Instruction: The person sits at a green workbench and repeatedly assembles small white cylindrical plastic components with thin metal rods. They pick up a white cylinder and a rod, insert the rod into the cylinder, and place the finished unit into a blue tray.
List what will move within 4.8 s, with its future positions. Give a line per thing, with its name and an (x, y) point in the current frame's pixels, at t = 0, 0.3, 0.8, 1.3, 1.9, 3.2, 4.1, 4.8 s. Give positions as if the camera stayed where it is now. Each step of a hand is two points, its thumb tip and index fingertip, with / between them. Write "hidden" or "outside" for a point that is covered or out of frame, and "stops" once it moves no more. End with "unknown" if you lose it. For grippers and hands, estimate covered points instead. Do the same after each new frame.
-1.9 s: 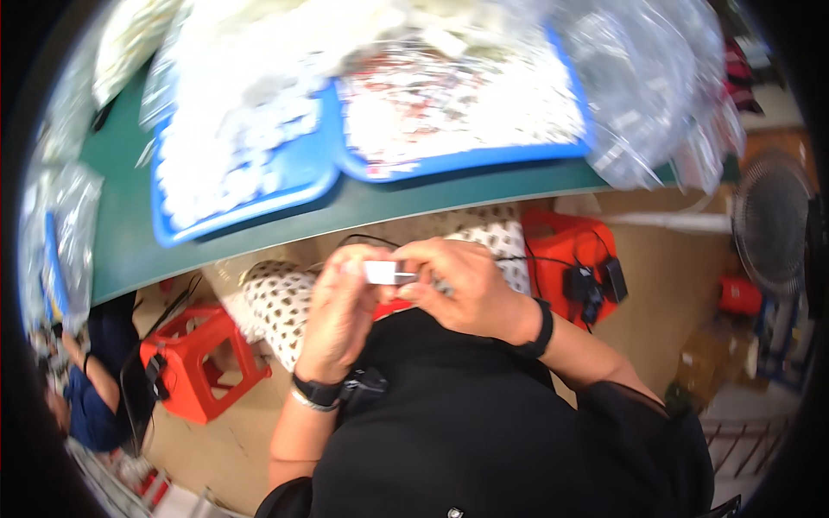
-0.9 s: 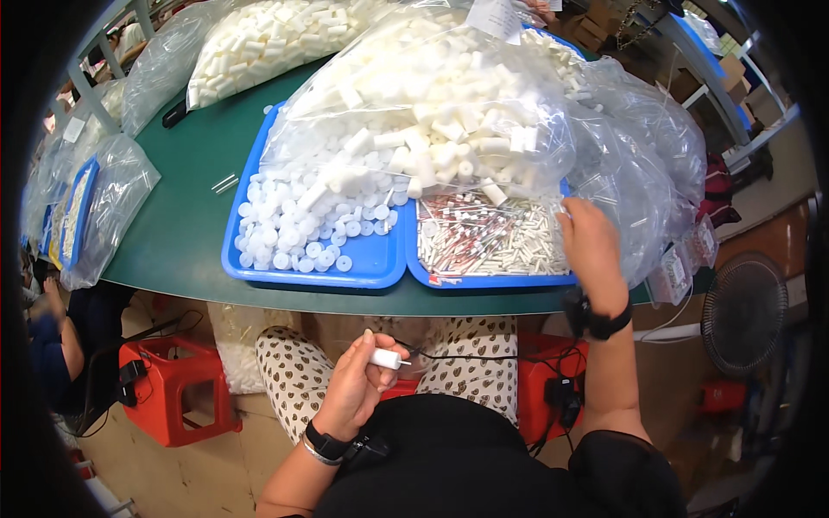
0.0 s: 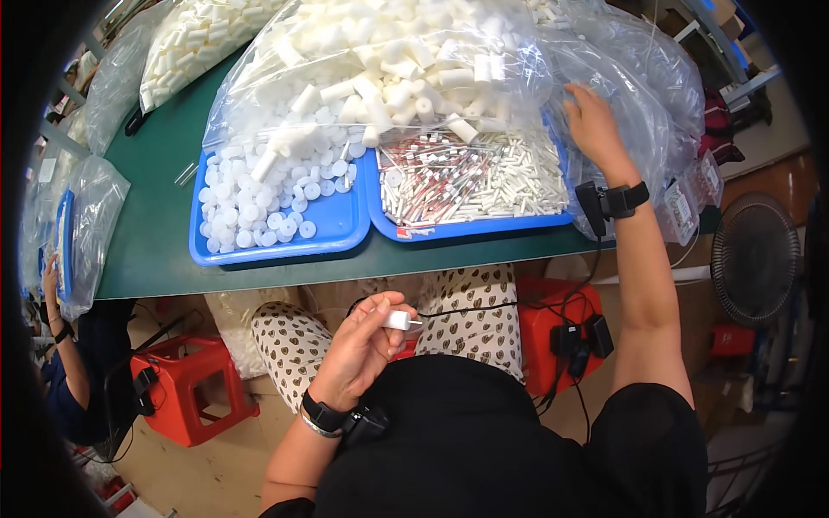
white cylinder with rod and cap: (398, 320) (394, 319) (388, 295) (379, 296) (404, 310) (386, 311) (388, 321) hidden
clear tube: hidden hidden (424, 282) (411, 290) (411, 310) (391, 313) (394, 325) hidden
left hand: (381, 301)/(400, 298) (378, 301)/(396, 307) (366, 282)/(383, 281) (370, 289)/(379, 284) (381, 295)/(406, 272) (363, 294)/(394, 273) (365, 302)/(398, 289) (336, 302)/(346, 292)
right hand: (569, 102)/(567, 83) (581, 97)/(576, 79) (426, 300)/(425, 277) (415, 306)/(408, 281) (406, 319)/(395, 300) (389, 316)/(382, 301) (388, 312)/(381, 327) (390, 306)/(391, 294)

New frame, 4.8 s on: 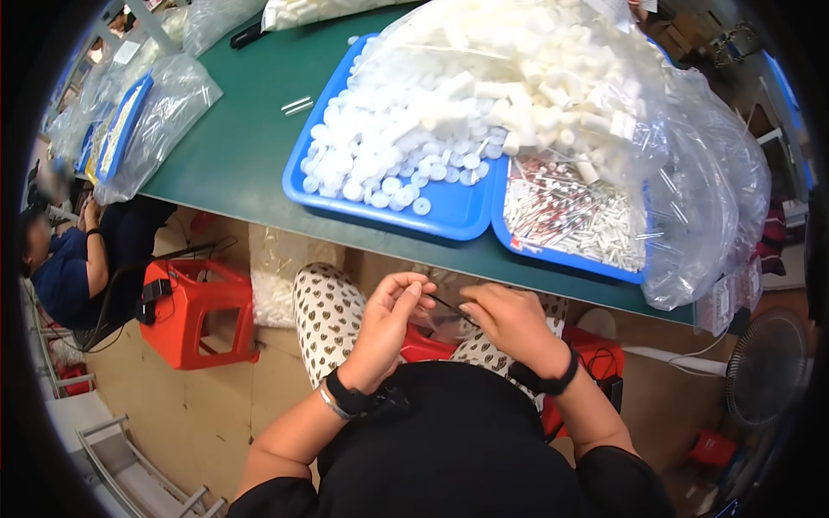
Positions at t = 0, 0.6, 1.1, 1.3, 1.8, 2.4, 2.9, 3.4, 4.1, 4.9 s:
round white cap: hidden hidden hidden (473, 219) (463, 271) (480, 286) (491, 286) (476, 285) (465, 272) (477, 282)
thin metal rod with wires: hidden hidden (560, 174) (571, 166) (501, 277) (491, 288) (495, 290) (492, 310) (493, 289) (494, 292)
small white sleeve: hidden hidden hidden hidden hidden hidden hidden hidden (518, 298) (498, 295)
left hand: (416, 284)/(427, 279) (421, 204)/(427, 197) (457, 199)/(463, 187) (465, 212)/(475, 206) (447, 262)/(468, 256) (466, 278)/(481, 271) (477, 283)/(493, 279) (461, 277)/(483, 275) (451, 270)/(469, 255) (465, 283)/(481, 266)
right hand: (467, 306)/(471, 296) (554, 219)/(555, 217) (560, 188)/(566, 169) (567, 181)/(569, 172) (519, 285)/(522, 277) (504, 295)/(508, 290) (494, 298)/(496, 298) (602, 244)/(600, 237) (522, 304)/(525, 297) (501, 299)/(508, 283)

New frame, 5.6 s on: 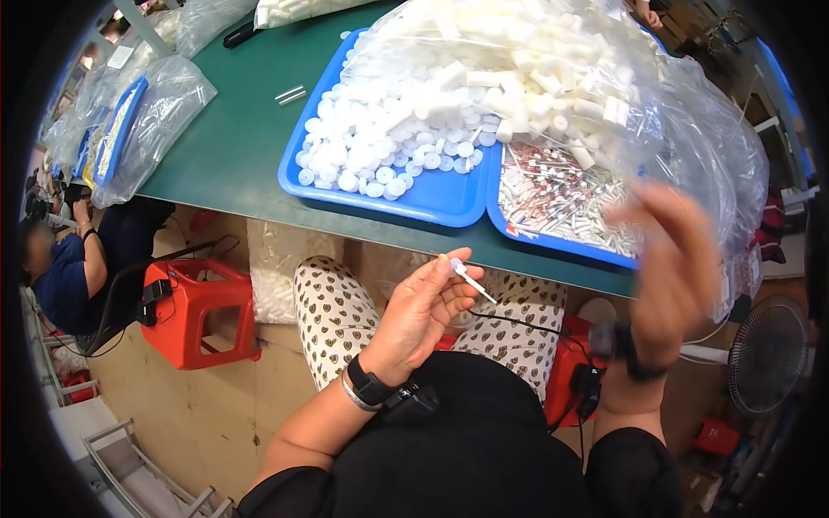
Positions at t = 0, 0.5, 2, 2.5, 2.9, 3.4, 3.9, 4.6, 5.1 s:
round white cap: (456, 265) (458, 262) (466, 282) (461, 277) (460, 288) (464, 290) (462, 295) (452, 292) (447, 299)
thin metal rod with wires: (478, 286) (479, 285) (505, 307) (506, 286) hidden hidden hidden hidden hidden
white foam cylinder: (582, 155) (589, 156) (490, 296) (487, 283) (482, 292) (482, 292) (471, 299) (460, 300) (456, 304)
clear tube: hidden hidden hidden (517, 289) (506, 296) (489, 294) (475, 301) (466, 307) (460, 307)
left hand: (441, 259)/(466, 251) (440, 253)/(467, 248) (483, 275)/(496, 281) (478, 268)/(488, 268) (486, 295)/(490, 260) (463, 272)/(490, 254) (445, 278)/(482, 271) (433, 270)/(472, 269) (443, 279)/(474, 278)
right hand: (618, 209)/(617, 195) (588, 161)/(596, 157) (654, 231)/(658, 215) (524, 306)/(525, 280) (499, 306)/(497, 285) (477, 302)/(479, 278) (464, 303)/(469, 289) (471, 289)/(452, 303) (454, 311)/(456, 300)

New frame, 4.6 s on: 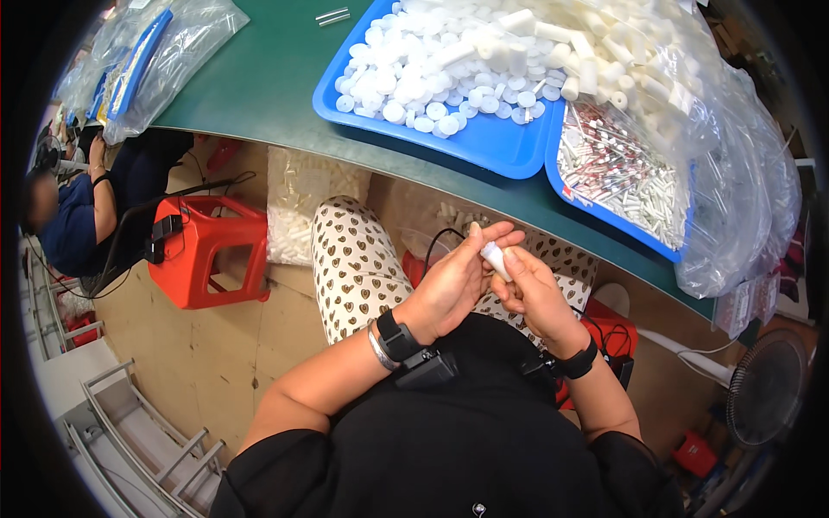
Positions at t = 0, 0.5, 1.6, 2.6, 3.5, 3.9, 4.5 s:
thin metal rod with wires: hidden hidden hidden hidden (595, 241) (583, 260) (534, 276)
left hand: (473, 223)/(512, 228) (480, 235)/(511, 238) (468, 242)/(475, 235) (515, 132)/(512, 118) (515, 231)/(539, 225) (522, 239)/(541, 229) (518, 251)/(537, 245)
right hand: (510, 249)/(487, 262) (486, 271)/(488, 260) (496, 255)/(508, 254) (635, 201)/(634, 192) (589, 244)/(586, 232) (567, 260)/(576, 250) (544, 262)/(540, 266)

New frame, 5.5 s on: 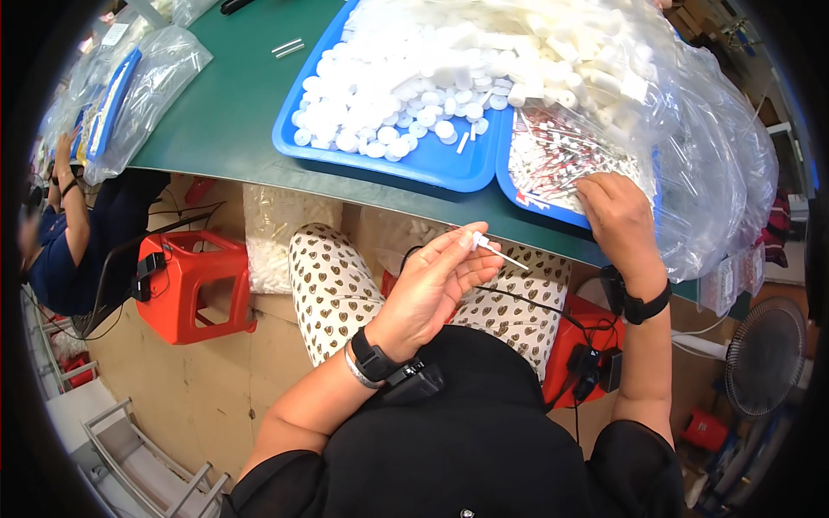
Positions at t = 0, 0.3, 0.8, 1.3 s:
round white cap: (477, 238) (474, 236) (472, 223) (472, 220)
thin metal rod with wires: (504, 255) (501, 252) (505, 237) (507, 234)
small white sleeve: hidden hidden (553, 230) (534, 242)
left hand: (464, 235)/(484, 226) (463, 232)/(481, 226) (459, 220)/(477, 209) (457, 217)/(475, 207)
right hand: (592, 198)/(587, 190) (594, 200)/(589, 191) (563, 238)/(564, 231) (551, 245)/(550, 237)

